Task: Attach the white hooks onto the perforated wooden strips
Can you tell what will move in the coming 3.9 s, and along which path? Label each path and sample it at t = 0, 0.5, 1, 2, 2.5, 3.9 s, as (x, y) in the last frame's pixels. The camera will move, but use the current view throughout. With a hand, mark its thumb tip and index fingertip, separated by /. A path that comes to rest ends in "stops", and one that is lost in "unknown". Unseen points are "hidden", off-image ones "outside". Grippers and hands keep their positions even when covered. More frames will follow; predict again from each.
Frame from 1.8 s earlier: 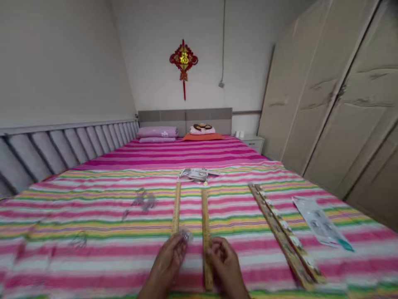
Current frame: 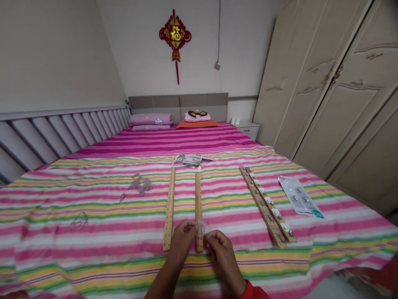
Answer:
clear adhesive hook: (201, 228) (199, 235) (202, 237) (203, 240) stops
left hand: (199, 224)/(197, 226) (198, 232)/(195, 234) (198, 233)/(195, 236) (198, 226)/(196, 233) stops
right hand: (206, 233)/(209, 241) (204, 241)/(207, 249) (206, 237)/(206, 250) (198, 230)/(198, 234) (200, 227)/(201, 243) unknown

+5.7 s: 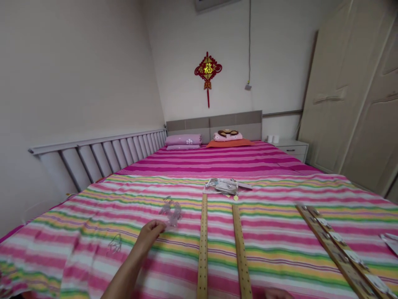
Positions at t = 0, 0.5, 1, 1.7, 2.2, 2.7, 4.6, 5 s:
clear adhesive hook: (164, 222) (236, 249) (258, 263) (247, 281) (246, 286) stops
clear adhesive hook: hidden hidden hidden hidden hidden hidden (172, 213) (211, 245)
left hand: (165, 223)/(162, 228) (229, 254)/(225, 250) unknown

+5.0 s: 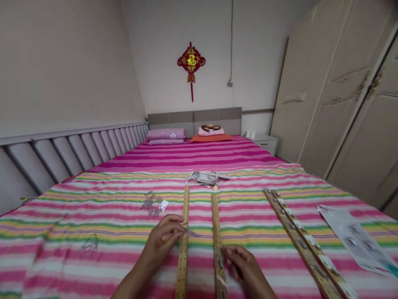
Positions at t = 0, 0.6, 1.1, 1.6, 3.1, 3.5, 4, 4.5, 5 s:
clear adhesive hook: (188, 231) (220, 254) (223, 240) (219, 235) (219, 239) stops
left hand: (180, 232)/(183, 233) (207, 256)/(215, 256) (219, 242)/(219, 236) (218, 232)/(214, 231) (214, 234)/(211, 232) (213, 233)/(211, 233) (215, 225)/(212, 232) (161, 205)/(161, 207) (162, 206)/(160, 210)
right hand: (227, 247)/(225, 253) (230, 252)/(225, 262) (228, 236)/(228, 245) (219, 231)/(224, 238) (217, 231)/(224, 235) (223, 242)/(224, 234) (220, 242)/(223, 234) (223, 236)/(224, 234) (223, 235)/(224, 233)

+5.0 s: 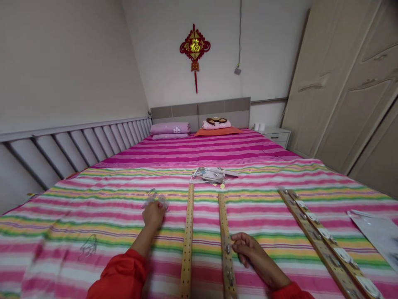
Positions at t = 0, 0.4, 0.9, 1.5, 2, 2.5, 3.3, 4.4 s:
clear adhesive hook: (162, 203) (159, 209) (172, 190) (241, 229) (234, 225) (233, 225) (232, 229) (223, 238)
left hand: (164, 206)/(162, 209) (160, 209)/(162, 207) (170, 192)/(170, 189) (226, 224)/(222, 223) (222, 224)/(220, 224) (221, 225)/(219, 224) (223, 227)/(225, 219) (161, 206)/(159, 210)
right hand: (233, 243)/(233, 239) (233, 244)/(234, 241) (234, 242)/(234, 240) (234, 225)/(234, 233) (228, 222)/(233, 230) (228, 223)/(233, 230) (226, 228)/(231, 227) (230, 227)/(232, 231)

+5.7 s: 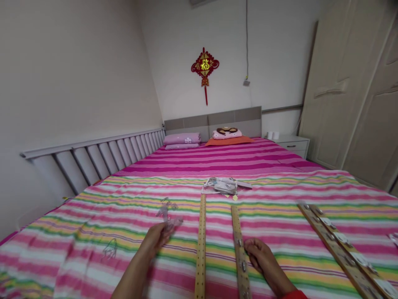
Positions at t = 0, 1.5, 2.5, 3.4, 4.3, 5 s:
clear adhesive hook: (176, 223) (202, 236) (228, 239) (239, 225) (239, 222) (238, 219)
clear adhesive hook: (168, 228) (178, 236) (181, 241) stops
left hand: (168, 222)/(169, 226) (178, 233)/(177, 239) (222, 236)/(226, 238) (238, 221)/(233, 222) (236, 222)/(239, 224) (235, 221)/(234, 221)
right hand: (245, 243)/(247, 247) (205, 236)/(209, 240) (232, 236)/(237, 246) (244, 219)/(248, 227) (247, 222)/(245, 225) (240, 217)/(242, 221)

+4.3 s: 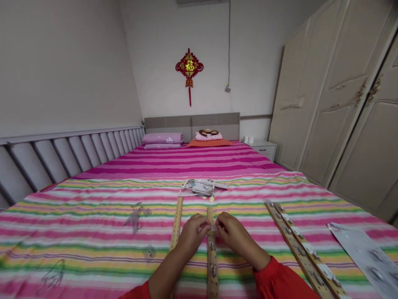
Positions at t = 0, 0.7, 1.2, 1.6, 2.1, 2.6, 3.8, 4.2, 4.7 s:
clear adhesive hook: (150, 252) (150, 252) (150, 252) (150, 252) (150, 252) (150, 252) (150, 252) (150, 255) (151, 233)
left hand: (209, 226)/(212, 228) (209, 224)/(208, 225) (208, 228)/(207, 227) (208, 228)/(206, 227) (207, 231)/(206, 225) (211, 230)/(213, 222) (151, 250)/(153, 246) (147, 260)/(157, 253) (151, 229)/(150, 229)
right hand: (219, 225)/(217, 228) (214, 220)/(216, 223) (214, 223)/(216, 227) (213, 224)/(216, 227) (213, 223)/(217, 227) (214, 222)/(212, 220) (217, 230)/(215, 222) stops

